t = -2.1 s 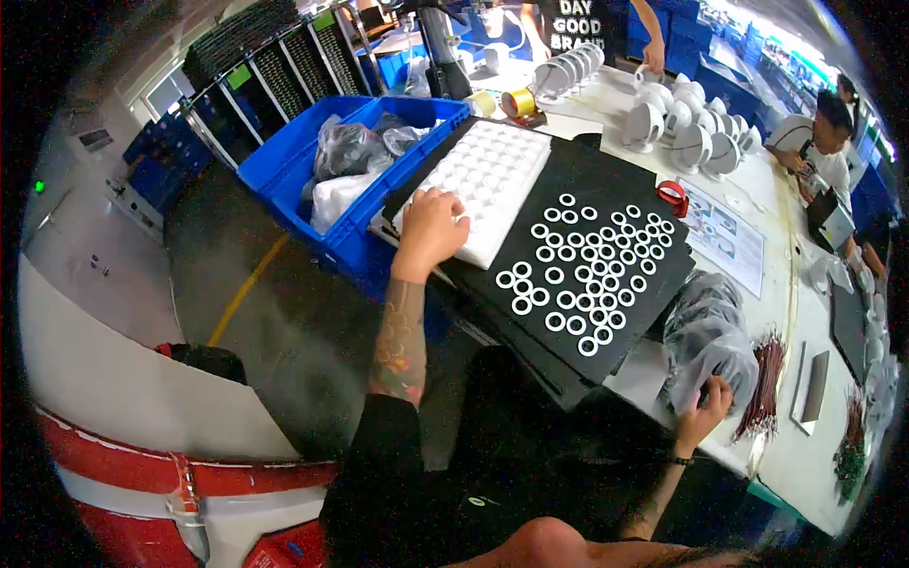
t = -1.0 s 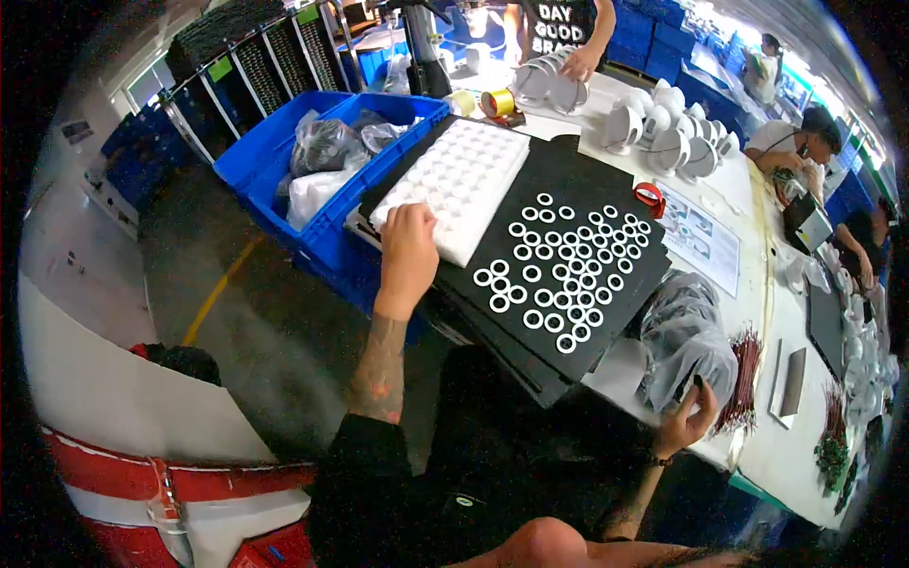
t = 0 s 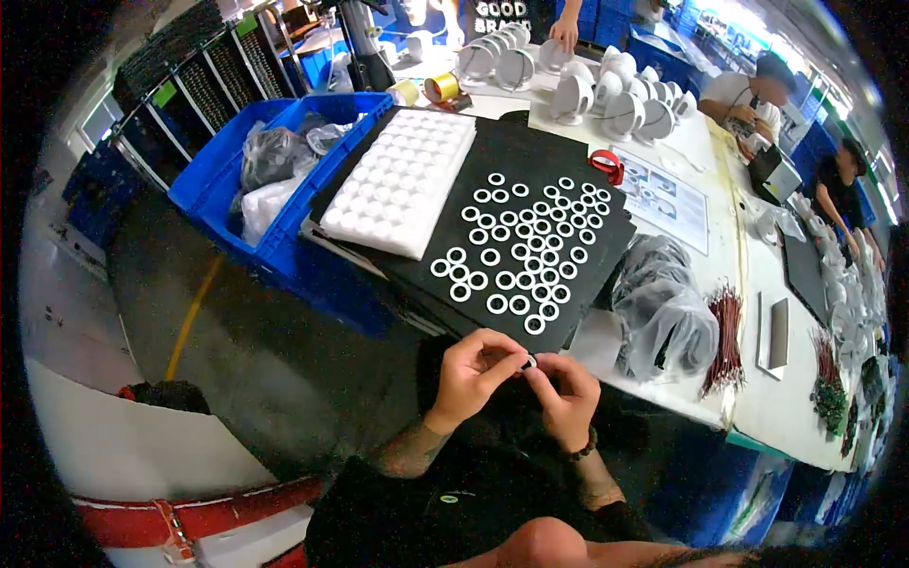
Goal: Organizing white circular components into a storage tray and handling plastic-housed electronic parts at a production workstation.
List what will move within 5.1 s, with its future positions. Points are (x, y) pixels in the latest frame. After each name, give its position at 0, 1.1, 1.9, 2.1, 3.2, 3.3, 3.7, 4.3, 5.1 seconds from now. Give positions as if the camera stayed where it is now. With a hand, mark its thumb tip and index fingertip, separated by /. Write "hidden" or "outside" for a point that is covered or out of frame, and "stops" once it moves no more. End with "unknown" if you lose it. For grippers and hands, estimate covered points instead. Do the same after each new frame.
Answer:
white plastic ring: (528, 362) (518, 356) (438, 292) (440, 288) hidden hidden hidden hidden hidden
cluster of white rings: (533, 246) (533, 246) (533, 246) (533, 246) (528, 243) (527, 244) (523, 235) (517, 232) (543, 235)
left hand: (525, 350)/(524, 342) (517, 364)/(521, 338) (451, 310)/(436, 296) (456, 312)/(443, 294) (510, 320)/(502, 257) (518, 316)/(510, 253) (560, 312)/(553, 251) (578, 313)/(585, 267) (548, 308)/(542, 240)
right hand: (538, 369)/(544, 356) (539, 358)/(536, 349) (706, 345)/(708, 335) (702, 341)/(704, 333) (692, 342)/(692, 336) (693, 343)/(692, 337) (689, 341)/(687, 336) (684, 337)/(682, 333) (686, 348)/(690, 338)

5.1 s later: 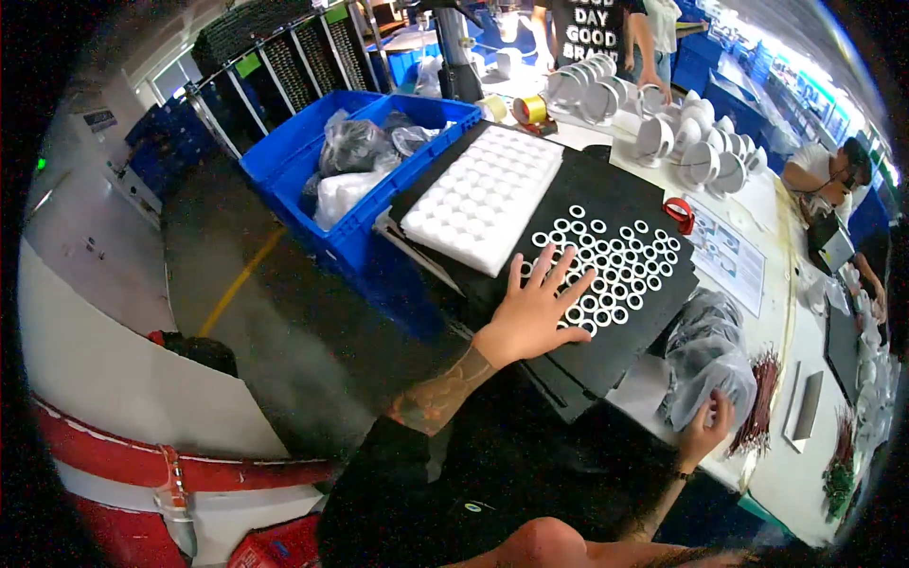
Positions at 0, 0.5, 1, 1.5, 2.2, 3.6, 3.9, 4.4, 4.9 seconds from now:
white plastic ring: hidden hidden hidden hidden (427, 247) (554, 355) (577, 372) (503, 285) (513, 288)
left hand: (595, 333)/(601, 269) (472, 226)/(472, 213) (437, 213)/(430, 210) (445, 221)/(444, 215) (438, 242)/(433, 243) (566, 345)/(572, 339) (588, 358)/(593, 350) (514, 273)/(510, 266) (512, 303)/(517, 286)
right hand: (714, 398)/(720, 389) (694, 404)/(706, 389) (703, 394)/(708, 387) (719, 397)/(723, 393) (728, 413)/(735, 409) (583, 365)/(588, 343) (599, 377)/(600, 359) (725, 382)/(735, 377) (700, 396)/(710, 383)

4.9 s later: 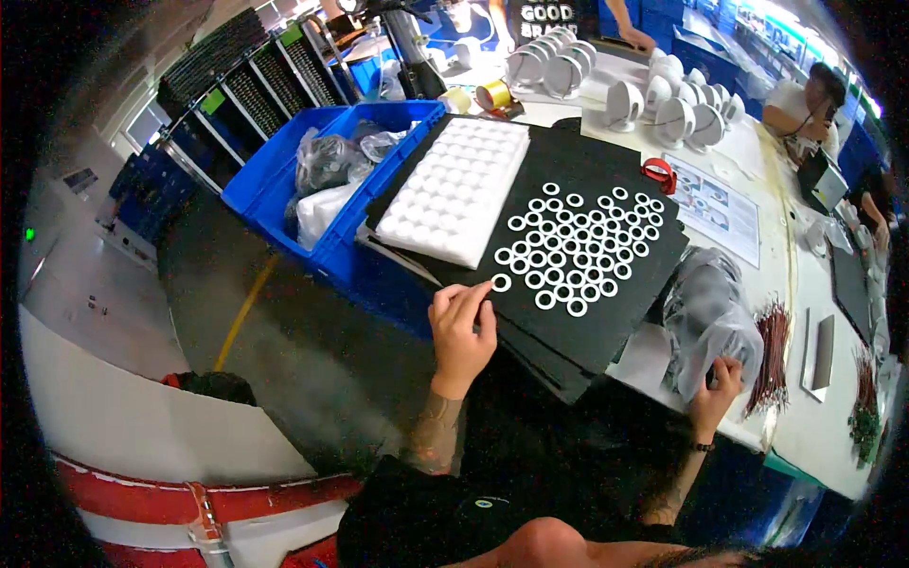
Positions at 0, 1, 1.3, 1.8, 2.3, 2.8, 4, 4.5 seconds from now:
white plastic ring: hidden hidden hidden hidden (417, 261) (603, 395) (573, 382) (598, 383)
left hand: (498, 300)/(500, 282) (427, 212)/(418, 208) (424, 210)/(416, 205) (413, 198)/(407, 199) (416, 262)/(412, 258) (596, 385)/(598, 374) (584, 370)/(587, 361) (595, 384)/(603, 366)
right hand: (712, 367)/(721, 352) (726, 372)/(734, 365) (728, 374)/(737, 368) (727, 374)/(731, 368) (731, 375)/(739, 368) (634, 409)/(650, 403) (592, 386)/(592, 370) (616, 385)/(613, 375)

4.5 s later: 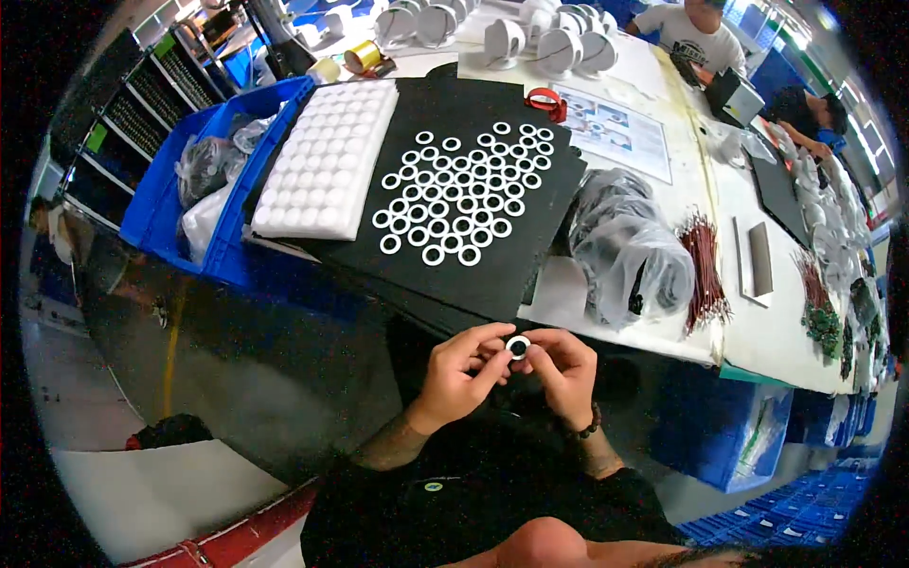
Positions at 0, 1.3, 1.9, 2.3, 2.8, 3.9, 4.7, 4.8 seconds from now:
white plastic ring: (517, 346) (404, 272) stops
white plastic ring: hidden hidden hidden hidden hidden (474, 347) (492, 358) (490, 361)
left hand: (512, 349)/(517, 328) (377, 264)/(365, 260) (269, 217)/(261, 217) (263, 206)/(263, 212) (256, 218)/(255, 222) (471, 339)/(464, 330) (485, 345)/(489, 337) (483, 347)/(485, 338)
right hand: (537, 345)/(532, 333) (632, 304)/(642, 287) (646, 302)/(649, 297) (647, 302)/(651, 298) (648, 307)/(651, 301) (491, 354)/(501, 330) (510, 355)/(509, 344) (517, 355)/(518, 345)

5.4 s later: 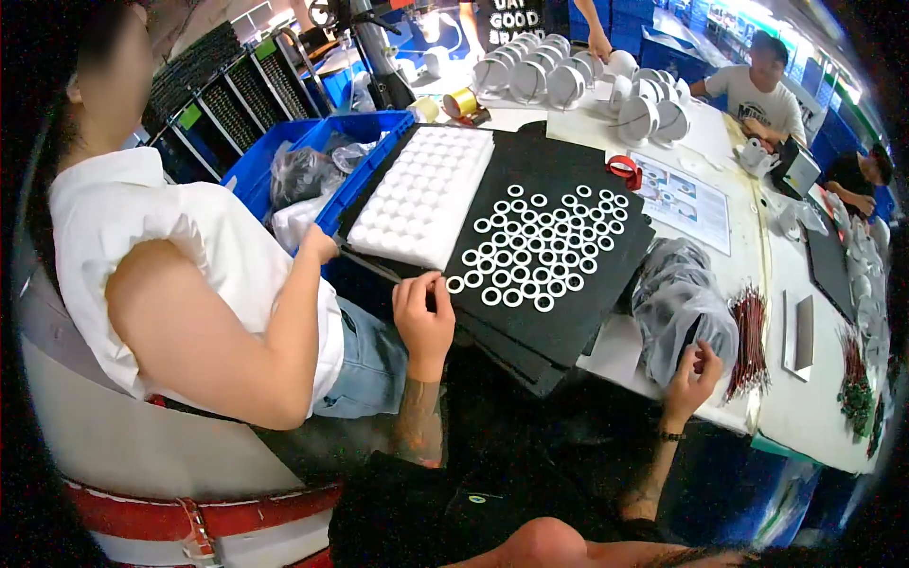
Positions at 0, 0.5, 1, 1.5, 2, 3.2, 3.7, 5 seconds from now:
left hand: (451, 274)/(449, 272) (429, 243)/(424, 231) (417, 195)/(413, 191) (417, 186)/(403, 175) (407, 192)/(398, 181) (582, 355)/(580, 347) (584, 352)/(574, 332) (581, 347)/(584, 342)
right hand: (698, 345)/(706, 338) (687, 357)/(697, 342) (681, 362)/(691, 351) (680, 358)/(688, 350) (671, 361)/(681, 351) (604, 367)/(611, 353) (600, 370)/(603, 356) (597, 357)/(595, 345)

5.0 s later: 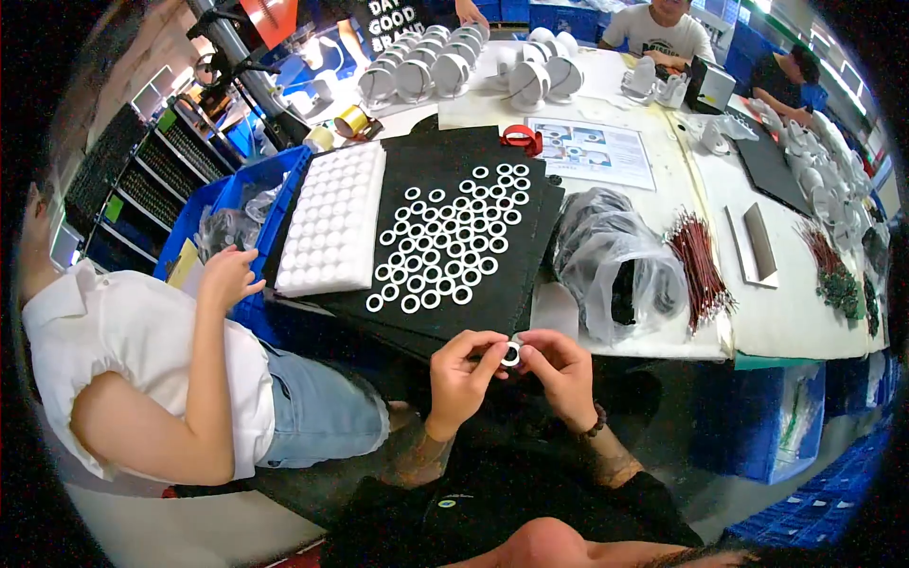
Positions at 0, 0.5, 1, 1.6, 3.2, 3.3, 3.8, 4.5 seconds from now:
white plastic ring: (510, 354) (486, 326) (484, 328) (477, 336) stops
left hand: (510, 343)/(513, 337) (484, 321)/(484, 313) (497, 349)/(493, 329) (356, 268)/(346, 261) (323, 199)/(322, 195) (316, 197)/(316, 198) (324, 205)/(314, 196) (495, 389)/(495, 383)
right hand: (532, 348)/(527, 336) (514, 327)/(518, 311) (640, 311)/(644, 295) (635, 329)/(637, 312) (641, 306)/(642, 299) (643, 311)/(645, 304) (662, 312)/(664, 302) (687, 333)/(696, 321)

